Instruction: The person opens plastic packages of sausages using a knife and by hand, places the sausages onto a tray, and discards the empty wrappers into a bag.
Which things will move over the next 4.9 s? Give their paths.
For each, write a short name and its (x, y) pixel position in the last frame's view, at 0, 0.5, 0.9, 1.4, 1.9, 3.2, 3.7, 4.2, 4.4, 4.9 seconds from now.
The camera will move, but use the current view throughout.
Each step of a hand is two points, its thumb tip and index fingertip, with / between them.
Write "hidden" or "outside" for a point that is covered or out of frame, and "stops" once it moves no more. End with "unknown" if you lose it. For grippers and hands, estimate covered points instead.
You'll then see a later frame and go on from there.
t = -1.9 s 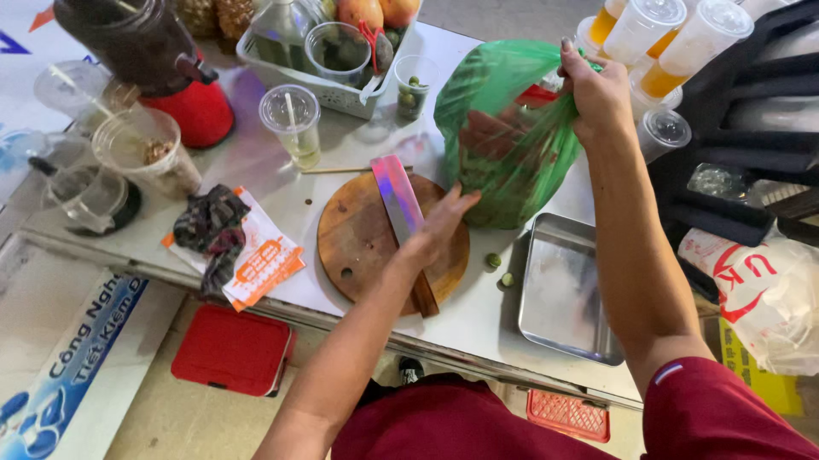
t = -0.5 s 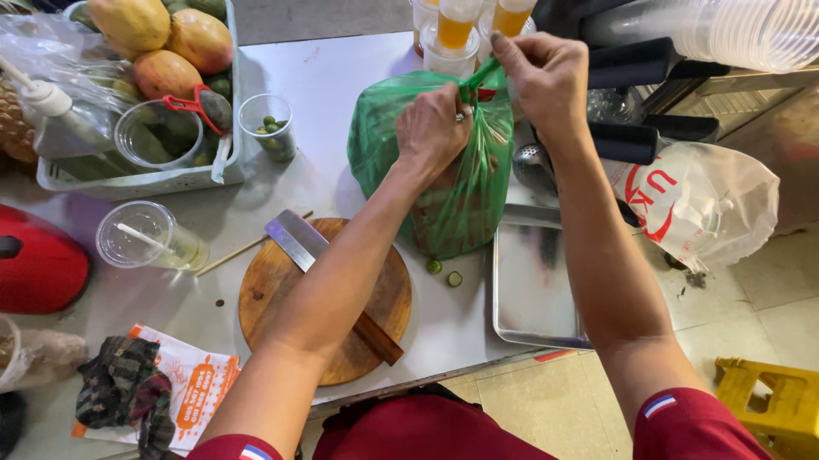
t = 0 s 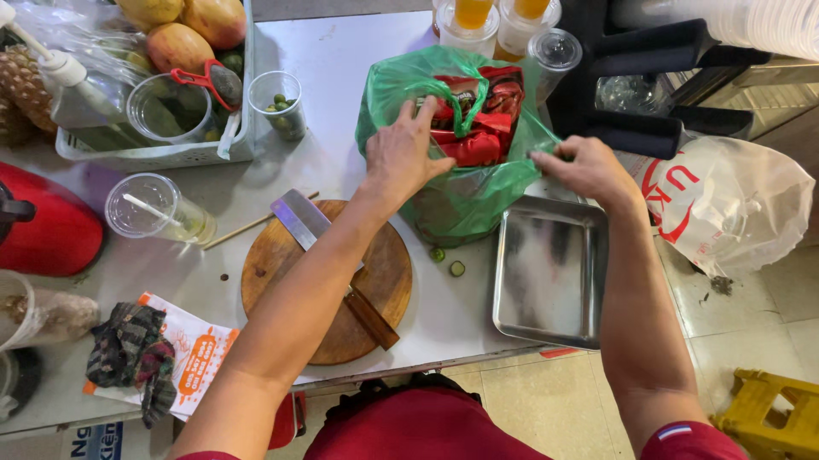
cleaver with wooden handle: (330, 262) (330, 262) (330, 262) (330, 262) (330, 262) (330, 262) (330, 262) (340, 263) (349, 254) (392, 234)
red Zozo sausage package: (471, 138) (471, 138) (471, 138) (482, 144) (446, 188) (174, 368) (135, 394) (145, 376) (155, 378) (161, 368)
left hand: (447, 171)/(435, 101) (417, 180)/(406, 149) (430, 196)/(381, 130) (453, 180)/(430, 131) (409, 211)/(398, 204) outside/(121, 443) (150, 398)/(164, 373) (144, 386)/(149, 376) (139, 385)/(110, 394) (284, 338)/(226, 326)
right hand: (534, 159)/(551, 157) (436, 159)/(429, 139) (481, 195)/(487, 181) (462, 186)/(453, 121) (477, 187)/(485, 152) (243, 306)/(256, 292) (214, 307)/(244, 269) (343, 316)/(352, 293) (354, 311)/(365, 293) (399, 298)/(409, 284)

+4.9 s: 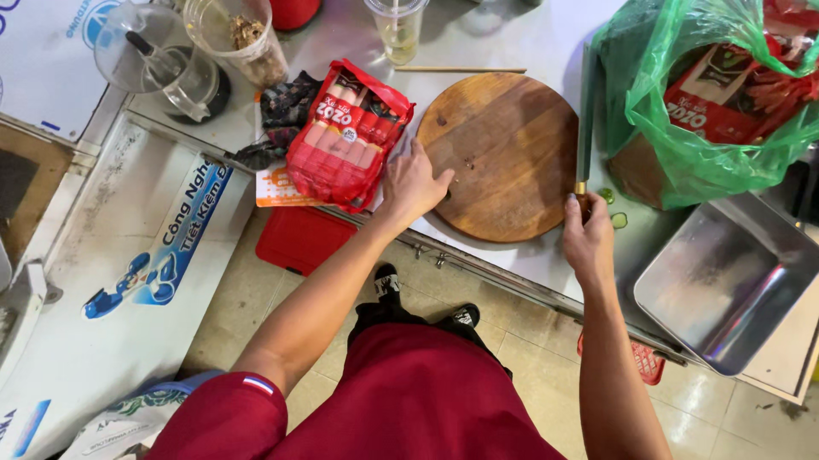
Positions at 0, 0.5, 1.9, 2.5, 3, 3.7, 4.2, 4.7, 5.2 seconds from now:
cleaver with wooden handle: (585, 143) (559, 139) (614, 163) (602, 175) (594, 160) (609, 189) (615, 145) (612, 128) (601, 136)
round wooden cutting board: (499, 157) (531, 156) stops
red Zozo sausage package: (348, 134) (351, 134) (546, 141) (541, 151) (544, 149) (546, 145) (554, 151) (529, 155) (510, 168)
left hand: (453, 172)/(409, 133) (362, 130)/(312, 96) (561, 144)/(518, 111) (537, 152)/(559, 92) (526, 158)/(556, 73) (526, 159)/(555, 67) (532, 167)/(561, 130) (513, 175)/(524, 146) (503, 169)/(511, 149)
right hand: (571, 202)/(582, 196) (562, 199)/(576, 186) (605, 229)/(615, 217) (606, 237)/(626, 198) (599, 221)/(617, 182) (628, 256)/(641, 209) (598, 208)/(617, 180) (584, 183)/(605, 157) (527, 173)/(536, 140)

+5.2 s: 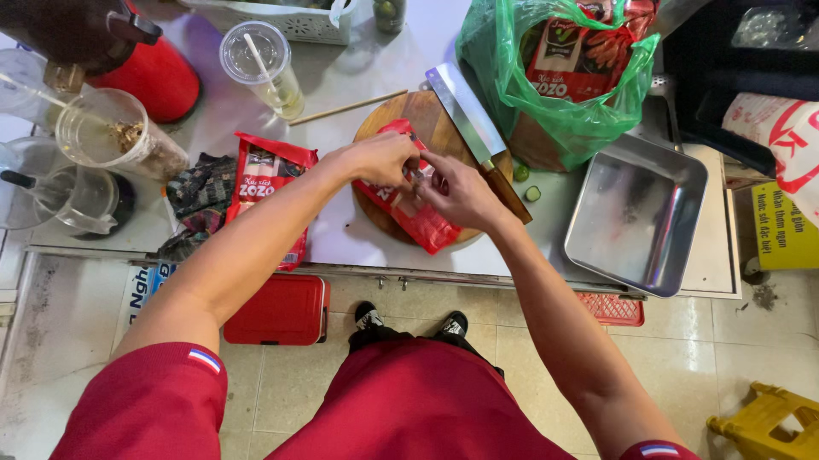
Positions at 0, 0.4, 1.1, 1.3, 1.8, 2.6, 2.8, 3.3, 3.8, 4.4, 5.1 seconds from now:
red Zozo sausage package: (409, 189) (417, 188) (404, 161) (387, 164) (395, 168) (401, 178) (394, 177) (360, 190) (331, 181) (334, 174) (369, 148)
bunch of pink sausages: hidden hidden (398, 195) (398, 195) (396, 193) (394, 192) (382, 185) (386, 141) (408, 157) (422, 170) (422, 170)
bunch of pink sausages: hidden hidden (386, 147) (386, 147) (386, 147) hidden hidden hidden (328, 176) (331, 149) (440, 116)
left hand: (405, 192)/(406, 172) (386, 190)/(389, 180) (357, 177)/(359, 169) (374, 185)/(372, 168) (378, 196)/(371, 191) (360, 174)/(364, 170) (348, 173)/(356, 169) (313, 168)/(324, 163) (274, 160)/(291, 161) (312, 155)/(314, 152) (324, 132)/(322, 122)
right hand: (422, 190)/(421, 158) (415, 202)/(429, 187) (434, 163)/(438, 155) (399, 180)/(402, 170) (389, 206)/(419, 148) (394, 207)/(418, 166) (389, 210)/(408, 180) (389, 144)/(395, 140) (392, 163)/(397, 127) (358, 168)/(354, 129) (493, 131)/(476, 130)

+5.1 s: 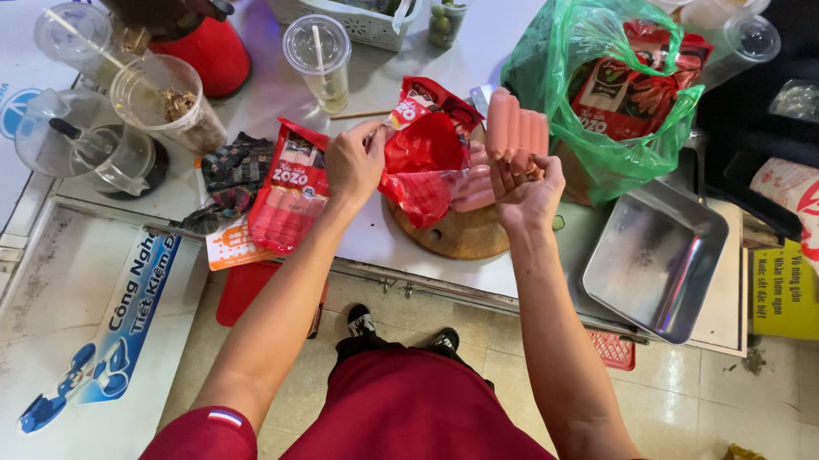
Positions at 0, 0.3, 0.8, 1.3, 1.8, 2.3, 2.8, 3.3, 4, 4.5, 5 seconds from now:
cleaver with wooden handle: (481, 102) (481, 102) (484, 156) (492, 164) (522, 145) (324, 236) (320, 245) (402, 229) (491, 126) (498, 145) (498, 145)
red Zozo sausage package: (425, 151) (401, 106) (370, 118) stops
red Zozo sausage package: (292, 188) (292, 188) (299, 193) (326, 195) (301, 195) (301, 198) (301, 196) (304, 195) (298, 196) (283, 201) (307, 210)
bunch of pink sausages: (517, 132) (487, 173) (467, 169) stops
left hand: (382, 129)/(380, 119) (370, 81)/(366, 84) (300, 196)/(273, 193) (317, 192)/(306, 191) (282, 208)/(263, 218) (323, 234)/(294, 159) (323, 235)/(295, 159) (329, 239)/(311, 182) (324, 255)/(329, 214) (329, 262)/(326, 218) (302, 221)/(283, 212)
right hand: (541, 155)/(523, 152) (511, 185)/(505, 181) (523, 199)/(539, 176) (528, 217)/(536, 179) (548, 214)/(565, 174) (419, 257)/(408, 223) (408, 256)/(391, 221) (479, 259)/(468, 222) (511, 171)/(516, 141) (334, 205)/(316, 171) (334, 204)/(341, 172)

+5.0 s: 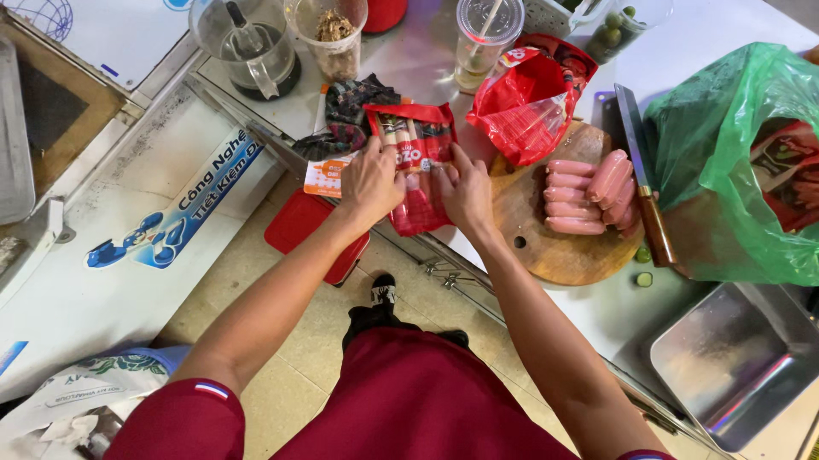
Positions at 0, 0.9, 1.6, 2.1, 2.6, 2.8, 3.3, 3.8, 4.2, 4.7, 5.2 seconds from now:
red Zozo sausage package: (413, 166) (416, 159) (405, 166) (413, 169) (419, 157) (422, 159) (419, 149) (428, 145) (430, 137) (439, 147) (419, 157)
bunch of pink sausages: hidden hidden (413, 155) (412, 143) (432, 135) (432, 136) (424, 132) (439, 130) (436, 114) (444, 114) (562, 121)
bunch of pink sausages: hidden hidden (396, 202) (419, 203) (421, 191) (423, 192) (409, 191) (419, 184) (428, 175) (446, 172) (492, 160)
left hand: (402, 174)/(388, 160) (413, 163)/(408, 155) (396, 125)/(389, 131) (342, 51)/(344, 54) (393, 109)/(396, 108) (402, 109)/(403, 104) (428, 86)/(422, 88) (433, 89)/(435, 87) (420, 42)/(418, 62) (402, 70)/(411, 72) (387, 80)/(401, 86)
right hand: (438, 171)/(455, 143) (445, 179)/(457, 148) (462, 152)/(467, 138) (441, 147)/(439, 145) (461, 127)/(450, 135) (457, 115)/(460, 101) (460, 104)/(456, 100) (485, 84)/(475, 89) (489, 70)/(484, 73) (460, 118)/(475, 96) (606, 138)/(601, 130)

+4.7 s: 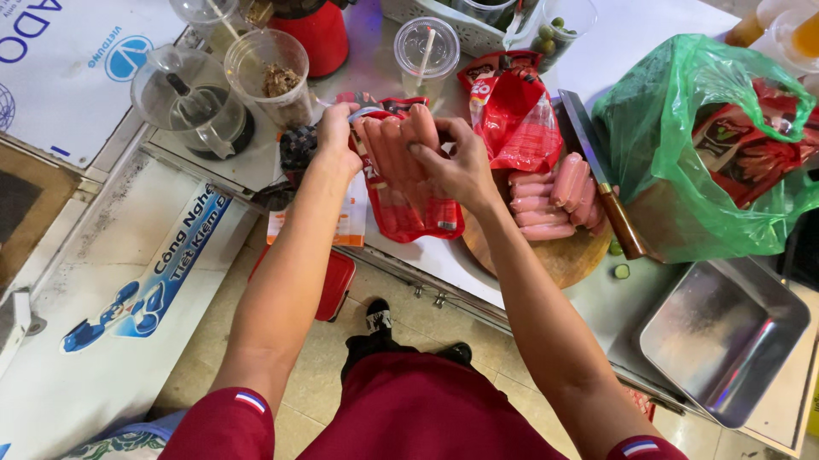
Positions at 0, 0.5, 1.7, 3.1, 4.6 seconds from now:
red Zozo sausage package: (512, 111) (512, 111) (512, 111) (512, 111) (595, 221)
red Zozo sausage package: (403, 171) (386, 183) (418, 196) (396, 190) (531, 197)
bunch of pink sausages: (399, 144) (514, 131) (613, 193) (507, 187) hidden
bunch of pink sausages: (412, 198) (466, 178) (620, 201) (474, 255) (474, 255)
left hand: (355, 105)/(363, 106) (342, 115)/(357, 119) (562, 189)/(555, 179) (365, 173)/(339, 151) (503, 174)/(489, 150)
right hand: (415, 146)/(426, 122) (557, 141)/(551, 133) (619, 195)/(625, 194) (528, 177)/(551, 160) (586, 206)/(584, 180)

